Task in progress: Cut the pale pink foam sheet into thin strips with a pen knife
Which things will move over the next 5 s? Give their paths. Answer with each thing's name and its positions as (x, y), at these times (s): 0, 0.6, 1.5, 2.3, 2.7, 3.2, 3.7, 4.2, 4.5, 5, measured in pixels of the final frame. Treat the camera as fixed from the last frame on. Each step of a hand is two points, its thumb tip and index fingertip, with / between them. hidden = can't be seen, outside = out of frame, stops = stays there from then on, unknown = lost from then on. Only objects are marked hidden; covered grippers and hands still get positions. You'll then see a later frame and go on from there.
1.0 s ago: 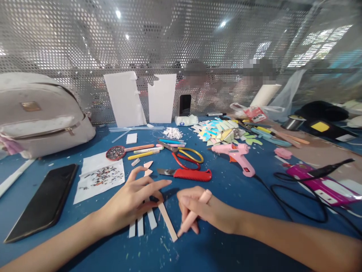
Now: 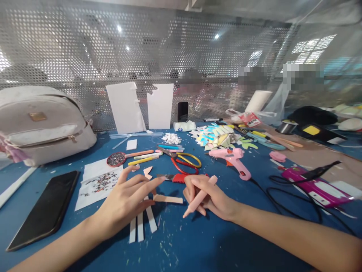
pale pink marker pen: (200, 196) (200, 189) (192, 208) (191, 202) (191, 216) (192, 226) (192, 223) (191, 224) (192, 206) (191, 205)
peach foam strip: (168, 199) (163, 210) (163, 233) (162, 227) stops
left hand: (151, 194)/(162, 179) (151, 191)/(160, 172) (164, 269)/(163, 182) (158, 256)/(158, 178) (161, 256)/(160, 177) (162, 257)/(161, 178) (162, 259)/(161, 179) (165, 255)/(162, 179) (165, 251)/(162, 178) (165, 259)/(163, 180)
right hand: (189, 177)/(194, 199) (191, 171)/(194, 192) (176, 205)/(182, 210) (176, 199)/(181, 207) (175, 215)/(180, 219) (177, 225)/(180, 228) (176, 219)/(185, 225) (175, 221)/(183, 226) (176, 202)/(187, 212) (177, 204)/(186, 210)

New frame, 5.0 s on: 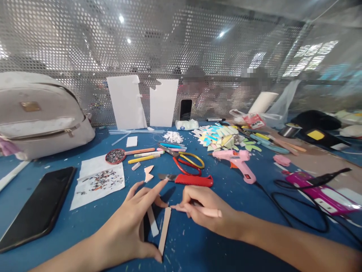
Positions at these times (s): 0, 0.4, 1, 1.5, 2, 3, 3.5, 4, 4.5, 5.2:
pale pink marker pen: (197, 210) (197, 214) (196, 210) (204, 192) (208, 180) (202, 226) (200, 227) (203, 247) (196, 233) (207, 224)
peach foam strip: (165, 231) (165, 231) (164, 230) (163, 222) (162, 224) (166, 237) (167, 249) (167, 251) (167, 251) (169, 200)
left hand: (167, 265)/(167, 181) (167, 259)/(166, 182) (165, 258)/(167, 180) (149, 240)/(165, 176) (146, 249)/(166, 179) (145, 223)/(169, 181) (146, 226)/(170, 185) (147, 223)/(170, 183) (146, 221)/(170, 183) (160, 182)/(177, 152)
right hand: (182, 208)/(191, 215) (180, 211)/(189, 217) (181, 205)/(189, 213) (192, 178)/(193, 193) (197, 167)/(199, 181) (185, 220)/(193, 228) (186, 227)/(192, 234) (184, 248)/(195, 250) (181, 237)/(191, 244) (192, 208)/(196, 226)

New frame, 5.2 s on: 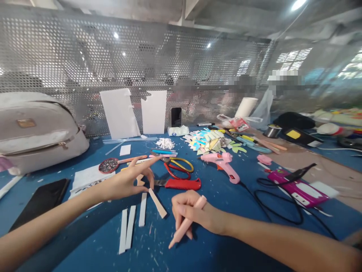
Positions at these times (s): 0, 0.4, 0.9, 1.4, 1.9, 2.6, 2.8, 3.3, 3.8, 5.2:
pale pink marker pen: (188, 221) (188, 220) (186, 216) (189, 206) (181, 221) (179, 222) (179, 224) (182, 234) (184, 240) (182, 236)
whitish foam strip: (143, 209) (143, 209) (143, 209) (136, 199) (150, 238) (148, 226) (147, 224) (149, 225) stops
left hand: (149, 186)/(163, 157) (151, 184)/(163, 163) (143, 225)/(146, 178) (121, 182)/(153, 183) outside/(152, 194) (158, 254)/(150, 193) (158, 254)/(150, 192) (157, 255)/(150, 191) (158, 261)/(150, 192) (158, 268)/(151, 192)
right hand: (173, 207)/(180, 225) (173, 207)/(181, 224) (173, 203)/(179, 219) (179, 188)/(180, 208) (168, 213)/(174, 222) (163, 224)/(173, 226) (162, 224)/(173, 229) (165, 239)/(174, 239) (168, 246)/(177, 248) (166, 246)/(175, 247)

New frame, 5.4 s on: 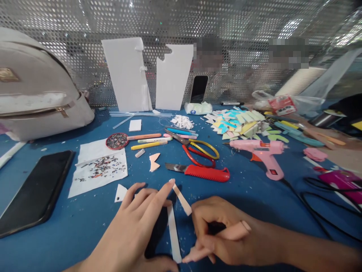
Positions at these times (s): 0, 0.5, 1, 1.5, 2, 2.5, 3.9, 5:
pale pink marker pen: (217, 243) (215, 241) (212, 225) (218, 245) (215, 229) (215, 230) (213, 233) (213, 234)
right hand: (197, 243)/(209, 249) (191, 244)/(205, 248) (189, 222)/(204, 227) (197, 242)/(213, 248) (192, 222)/(209, 231) (193, 224)/(209, 232) (192, 229)/(206, 237) (191, 233)/(205, 240)

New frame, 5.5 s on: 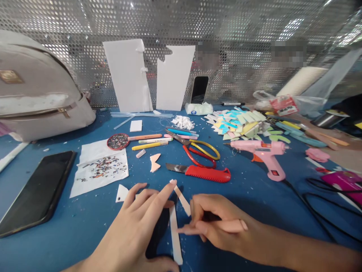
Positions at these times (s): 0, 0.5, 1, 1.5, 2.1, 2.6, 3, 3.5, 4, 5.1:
pale pink marker pen: (213, 227) (212, 216) (214, 227) (213, 242) (212, 228) (212, 239) (215, 246) (214, 234) (215, 249) (211, 247)
left hand: (173, 261)/(175, 184) (173, 263)/(175, 185) (176, 261)/(175, 182) (173, 263)/(175, 185) (178, 269)/(175, 184) outside/(175, 186) (186, 269)/(175, 186) (179, 267)/(175, 187) (172, 261)/(174, 187) (167, 257)/(176, 187)
right hand: (191, 223)/(207, 232) (191, 205)/(204, 219) (192, 216)/(206, 227) (191, 249)/(207, 251) (188, 232)/(198, 236) (190, 249)/(201, 249) (199, 250)/(207, 252) (195, 239)/(203, 239) (199, 257)/(210, 255) outside/(197, 258)

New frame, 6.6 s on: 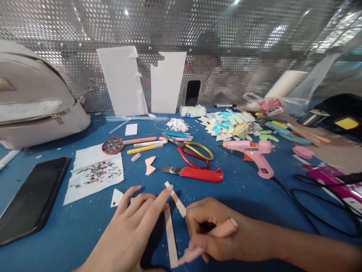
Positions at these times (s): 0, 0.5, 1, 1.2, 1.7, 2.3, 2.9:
pale pink marker pen: (208, 243) (206, 244) (206, 239) (206, 244) (208, 240) (208, 232) (208, 248)
left hand: outside/(169, 189) (171, 267)/(169, 190) (168, 269)/(169, 188) outside/(170, 189) (180, 268)/(169, 189) (170, 268)/(172, 188) (176, 269)/(170, 189)
right hand: (188, 245)/(201, 246) (187, 247)/(200, 248) (184, 248)/(196, 246) (189, 252)/(198, 248) (190, 247)/(201, 245) (185, 231)/(201, 236) (191, 255)/(201, 256)

